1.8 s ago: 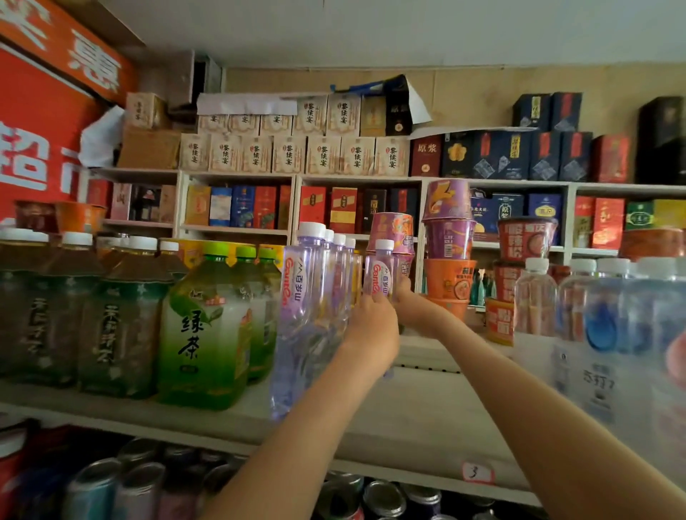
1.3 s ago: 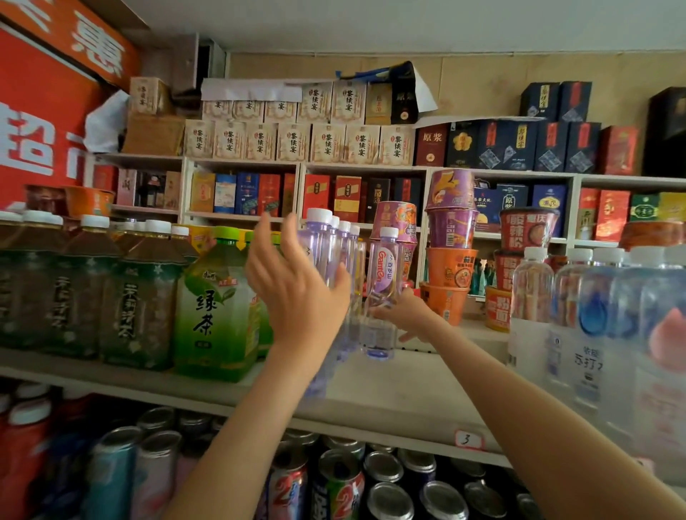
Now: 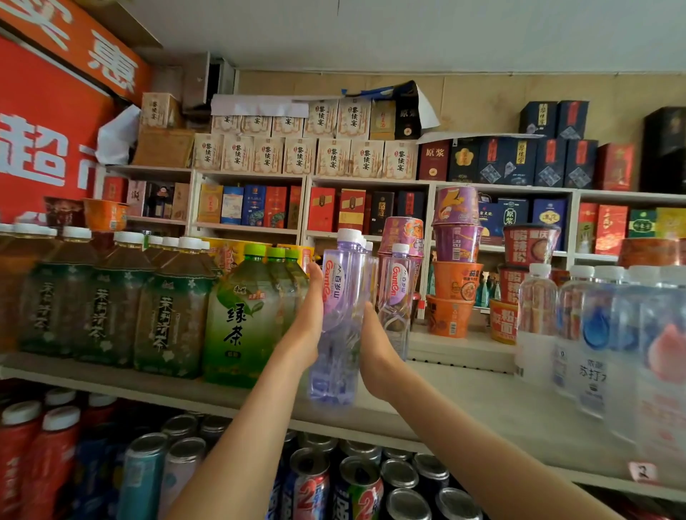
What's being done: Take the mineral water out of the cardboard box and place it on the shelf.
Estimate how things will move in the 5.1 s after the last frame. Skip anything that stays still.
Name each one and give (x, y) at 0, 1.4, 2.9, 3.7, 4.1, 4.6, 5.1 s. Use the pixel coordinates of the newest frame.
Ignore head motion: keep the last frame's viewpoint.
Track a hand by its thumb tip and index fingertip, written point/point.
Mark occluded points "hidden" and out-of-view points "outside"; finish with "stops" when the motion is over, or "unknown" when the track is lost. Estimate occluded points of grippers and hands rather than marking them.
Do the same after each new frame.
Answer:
clear Ganten water bottle: hidden hidden outside outside outside outside (365, 350)
left hand: (323, 247)/(337, 271) (317, 269)/(347, 294) unknown
right hand: (363, 299)/(344, 309) (367, 304)/(353, 309) outside outside outside outside (346, 380)/(334, 368)

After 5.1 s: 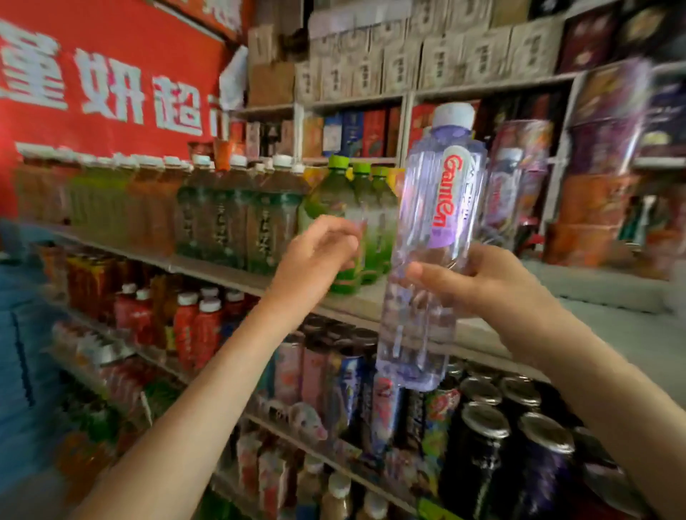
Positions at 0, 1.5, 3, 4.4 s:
clear Ganten water bottle: (431, 249) (499, 226) hidden hidden
clear Ganten water bottle: outside outside outside (226, 495)
left hand: (356, 240)/(362, 234) (484, 229)/(489, 206) outside outside
right hand: (407, 277)/(403, 273) (489, 225)/(526, 202) outside outside/(195, 505)

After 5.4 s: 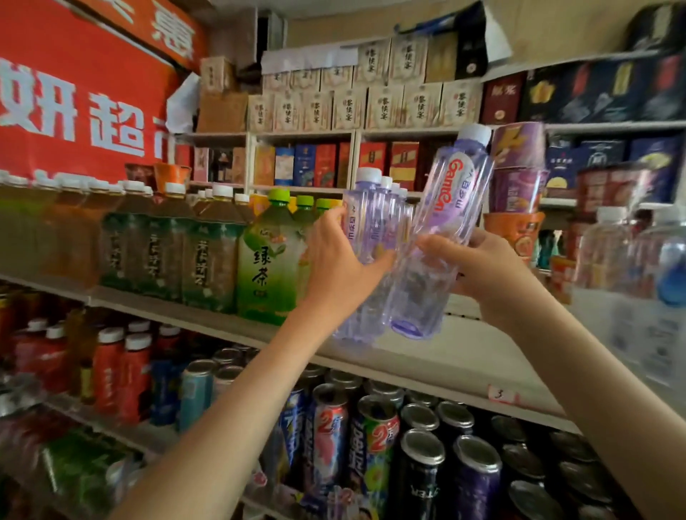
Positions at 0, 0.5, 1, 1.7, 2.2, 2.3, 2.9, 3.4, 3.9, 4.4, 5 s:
clear Ganten water bottle: (437, 234) (425, 265) (424, 265) hidden hidden hidden hidden hidden (427, 266) (427, 266) hidden
clear Ganten water bottle: outside outside outside outside outside outside outside outside (216, 480) (379, 286) (427, 264)
left hand: (400, 251)/(349, 203) (389, 259)/(342, 210) (378, 279)/(328, 226) outside outside outside outside outside (254, 466)/(239, 426) (348, 254)/(351, 253) (390, 257)/(344, 228)
right hand: (412, 240)/(420, 237) (392, 272)/(419, 259) (404, 267)/(436, 238) outside outside outside outside outside (199, 455)/(213, 421) (377, 259)/(375, 268) (415, 246)/(421, 246)

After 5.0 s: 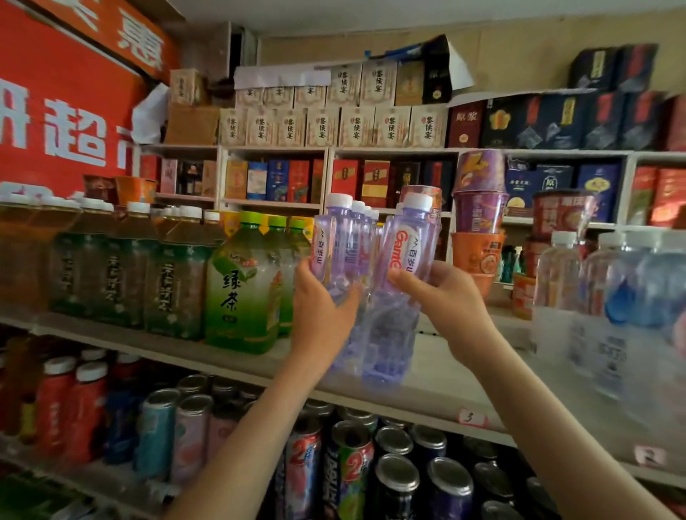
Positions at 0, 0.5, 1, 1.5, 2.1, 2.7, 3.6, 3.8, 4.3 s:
clear Ganten water bottle: (399, 289) (385, 291) (386, 290) (384, 290) hidden hidden hidden hidden hidden
left hand: (364, 281)/(317, 251) (356, 272)/(308, 248) (357, 274)/(310, 250) (357, 289)/(311, 251) outside outside outside outside outside
right hand: (388, 271)/(394, 271) (361, 296)/(417, 261) (361, 298)/(393, 271) (354, 296)/(415, 254) outside outside outside outside outside

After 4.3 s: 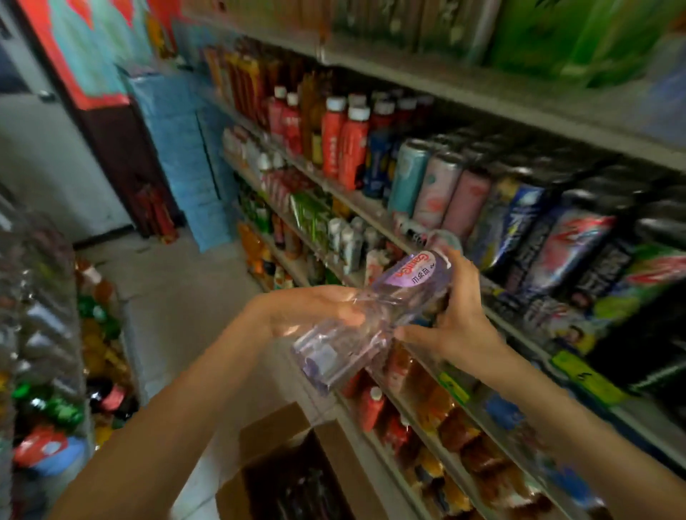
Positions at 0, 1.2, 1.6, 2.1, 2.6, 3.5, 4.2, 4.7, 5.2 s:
clear Ganten water bottle: (375, 314) hidden outside outside hidden hidden hidden hidden hidden
clear Ganten water bottle: hidden hidden hidden hidden hidden hidden (321, 494) (320, 456) (376, 320)

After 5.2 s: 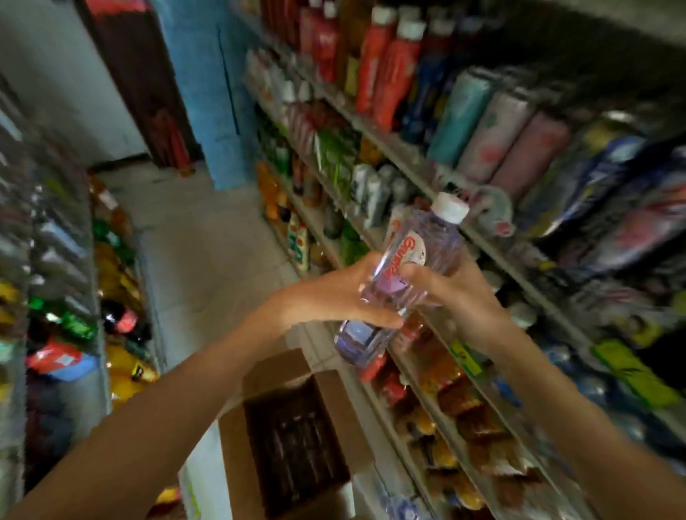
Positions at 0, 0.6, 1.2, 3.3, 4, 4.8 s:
clear Ganten water bottle: (401, 281) outside hidden hidden hidden hidden
clear Ganten water bottle: (284, 459) (284, 459) (284, 459) (284, 459) (298, 450) (431, 255)
left hand: (406, 328)/(410, 270) outside unknown
right hand: (398, 269)/(406, 244) outside unknown

